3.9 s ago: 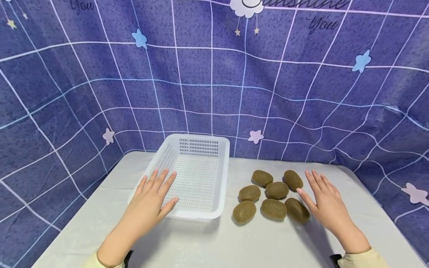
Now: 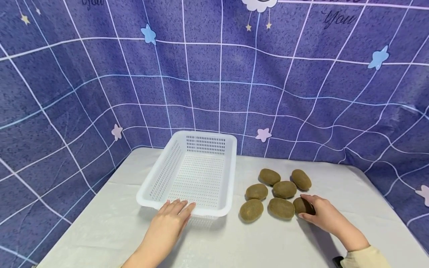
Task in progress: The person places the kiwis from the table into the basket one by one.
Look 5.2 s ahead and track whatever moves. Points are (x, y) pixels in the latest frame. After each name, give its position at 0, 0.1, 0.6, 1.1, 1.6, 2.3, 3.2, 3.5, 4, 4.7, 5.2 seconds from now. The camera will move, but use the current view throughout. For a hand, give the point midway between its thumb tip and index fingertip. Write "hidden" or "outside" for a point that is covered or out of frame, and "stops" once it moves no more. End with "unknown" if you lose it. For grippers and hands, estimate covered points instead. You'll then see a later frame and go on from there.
brown kiwi: (304, 208) (304, 209) (305, 207) (297, 197) (275, 183) (241, 161) (206, 155) (207, 164) (206, 175) (185, 194) (185, 194)
right hand: (295, 205) (295, 205) (297, 203) (291, 193) (270, 177) (235, 156) (200, 152) (201, 159) (203, 168) (200, 162) (201, 155)

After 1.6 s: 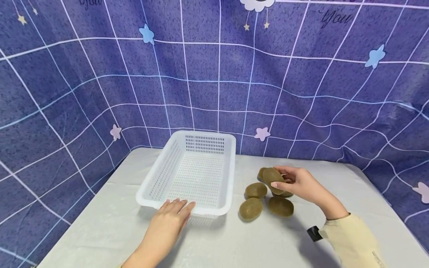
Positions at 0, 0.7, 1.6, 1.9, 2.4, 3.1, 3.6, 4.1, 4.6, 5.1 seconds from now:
brown kiwi: (274, 181) (240, 159) (205, 154) (206, 163) (205, 174) (184, 192) stops
right hand: (269, 176) (234, 155) (199, 152) (200, 158) (202, 167) (199, 162) (200, 154) (206, 148) (220, 145) (239, 147)

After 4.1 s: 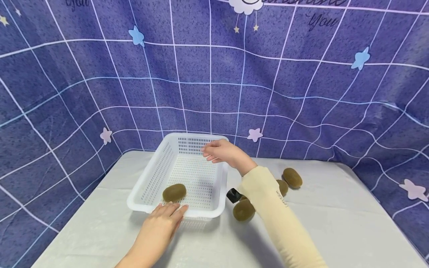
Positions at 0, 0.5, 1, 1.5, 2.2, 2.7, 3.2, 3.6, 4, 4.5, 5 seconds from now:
right hand: (199, 150) (212, 146) (232, 149) (251, 155) (266, 172) (271, 184) (267, 195) (266, 201) stops

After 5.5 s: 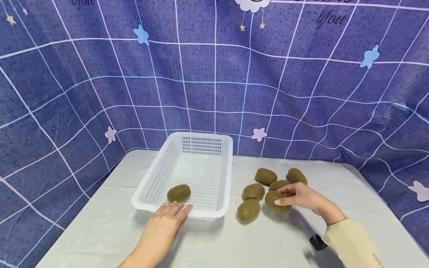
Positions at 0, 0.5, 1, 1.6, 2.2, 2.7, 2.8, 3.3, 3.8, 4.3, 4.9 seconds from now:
brown kiwi: (278, 203) (270, 192) (256, 180) (235, 167) (215, 170) (206, 183) (205, 183) (200, 191) (204, 202) stops
right hand: (271, 198) (264, 188) (252, 176) (230, 164) (209, 167) (199, 179) (198, 180) (193, 188) (195, 184) (199, 172) (225, 167)

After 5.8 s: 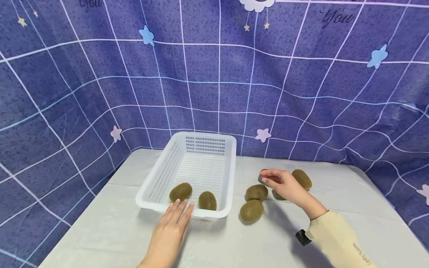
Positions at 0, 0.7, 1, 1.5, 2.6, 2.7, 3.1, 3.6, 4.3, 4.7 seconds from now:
brown kiwi: (251, 211) (251, 211) (250, 212) (250, 212) (255, 188) (255, 184) (246, 167) (226, 151) (208, 163) (208, 169)
right hand: (257, 177) (245, 212) (245, 213) (245, 213) (249, 188) (249, 183) (241, 166) (223, 148) (205, 159) (203, 164)

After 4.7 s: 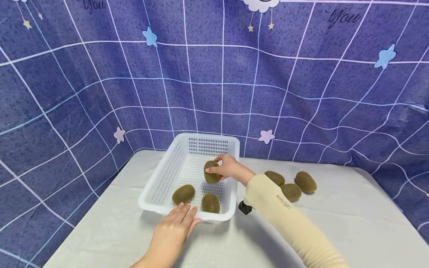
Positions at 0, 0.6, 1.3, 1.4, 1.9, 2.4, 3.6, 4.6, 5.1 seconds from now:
brown kiwi: (212, 172) (180, 182) stops
right hand: (206, 166) (207, 168) (217, 157) (221, 156) (245, 154) (265, 160) (264, 178) (265, 175) (262, 170)

